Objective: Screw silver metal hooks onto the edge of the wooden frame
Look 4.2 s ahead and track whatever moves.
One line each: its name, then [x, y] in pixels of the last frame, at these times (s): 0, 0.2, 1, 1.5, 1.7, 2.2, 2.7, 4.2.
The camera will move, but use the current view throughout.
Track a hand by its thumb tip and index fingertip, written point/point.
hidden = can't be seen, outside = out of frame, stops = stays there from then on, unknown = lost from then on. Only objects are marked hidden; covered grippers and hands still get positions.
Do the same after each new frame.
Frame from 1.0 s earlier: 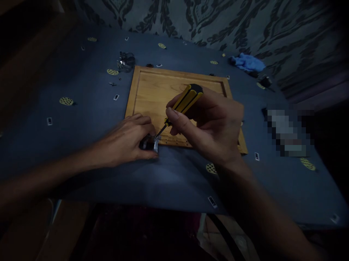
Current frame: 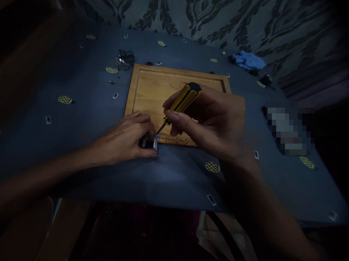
right hand: [159, 118]/[164, 111] [159, 118]/[164, 110] [162, 112]/[168, 109] [156, 120]/[168, 116] [153, 120]/[169, 116] [159, 123]/[165, 120] [158, 125]/[166, 122] [153, 127]/[162, 125]

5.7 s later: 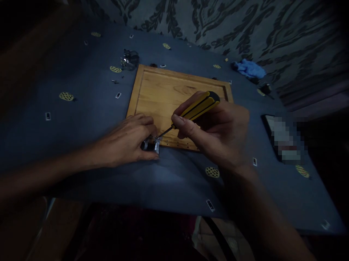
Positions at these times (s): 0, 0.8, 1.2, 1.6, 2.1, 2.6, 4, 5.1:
yellow and black screwdriver: [190, 112] [189, 112] [189, 118] [186, 117] [185, 114] [208, 108] [187, 117] [188, 113]
right hand: [164, 121]/[176, 121] [163, 120]/[176, 121] [164, 135]/[171, 126] [161, 131]/[170, 126] [162, 123]/[174, 125] [176, 110]/[188, 115] [162, 128]/[170, 125] [166, 120]/[173, 120]

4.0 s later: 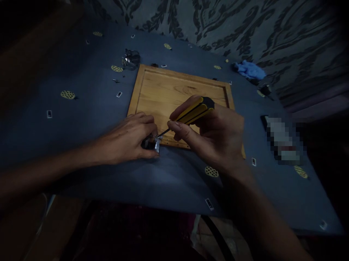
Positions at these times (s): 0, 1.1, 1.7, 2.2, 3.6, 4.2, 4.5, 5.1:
yellow and black screwdriver: [187, 115] [189, 110] [188, 109] [187, 111] [190, 109] [192, 111] [193, 113] [195, 110]
left hand: [158, 153]/[157, 139] [158, 154]/[158, 139] [102, 79]/[111, 76] [103, 83]/[112, 85] [107, 79]/[110, 84] [152, 105]/[155, 106] [158, 142]/[154, 130] [160, 156]/[156, 137]
right hand: [162, 126]/[171, 124] [166, 119]/[173, 119] [172, 113]/[174, 120] [171, 114]/[174, 122] [172, 114]/[176, 121] [169, 116]/[175, 119] stops

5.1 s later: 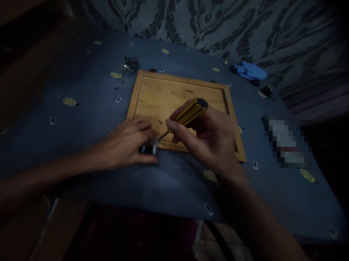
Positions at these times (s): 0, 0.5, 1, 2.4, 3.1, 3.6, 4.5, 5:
yellow and black screwdriver: [183, 118] [206, 98] [177, 109] [179, 112] stops
small metal screw: [160, 121] [160, 121] [160, 121] [160, 141] [158, 142] stops
right hand: [161, 125]/[170, 125] [194, 91]/[198, 99] [172, 109]/[175, 100] [158, 143]/[160, 147] [157, 144]/[161, 147] [155, 142]/[161, 146] [158, 140]/[160, 142] [163, 136]/[173, 144]

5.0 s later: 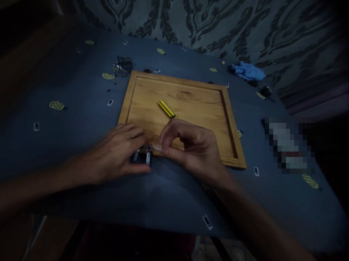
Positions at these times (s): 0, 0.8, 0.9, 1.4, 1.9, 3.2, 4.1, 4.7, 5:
yellow and black screwdriver: [172, 116] [173, 116] [173, 117] [236, 98] [199, 123] [194, 126] [183, 132] [170, 131] [161, 130]
left hand: [152, 168]/[145, 150] [154, 168]/[148, 149] [154, 168]/[147, 149] [154, 168]/[148, 149] [155, 170]/[147, 149] [156, 170]/[148, 150] [151, 167]/[153, 148] [153, 167]/[153, 148] [150, 165]/[155, 149]
right hand: [155, 145]/[165, 155] [180, 124]/[175, 121] [181, 124]/[177, 122] [222, 88]/[225, 90] [206, 104]/[175, 129] [193, 115]/[172, 131] [165, 131]/[163, 139] [147, 131]/[162, 141] [128, 149]/[155, 147]

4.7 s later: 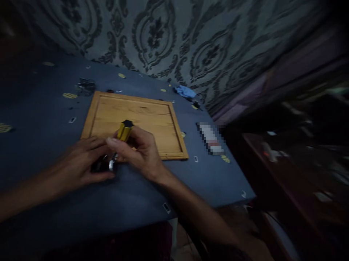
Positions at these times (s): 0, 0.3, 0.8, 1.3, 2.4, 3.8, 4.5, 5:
yellow and black screwdriver: [122, 138] [118, 138] [120, 135] [123, 135] [125, 133] [121, 134] [112, 133] [112, 134]
left hand: [118, 170]/[118, 154] [116, 169]/[120, 155] [118, 171]/[117, 156] [109, 177]/[108, 155] [117, 171]/[114, 158] [113, 140]/[113, 132] [122, 133]/[122, 129] [125, 140]/[121, 134]
right hand: [101, 139]/[118, 146] [89, 156]/[114, 151] [104, 142]/[115, 144] [106, 143]/[117, 147] [110, 136]/[114, 138] [107, 142]/[109, 138] [125, 166]/[119, 163] [124, 168]/[111, 163]

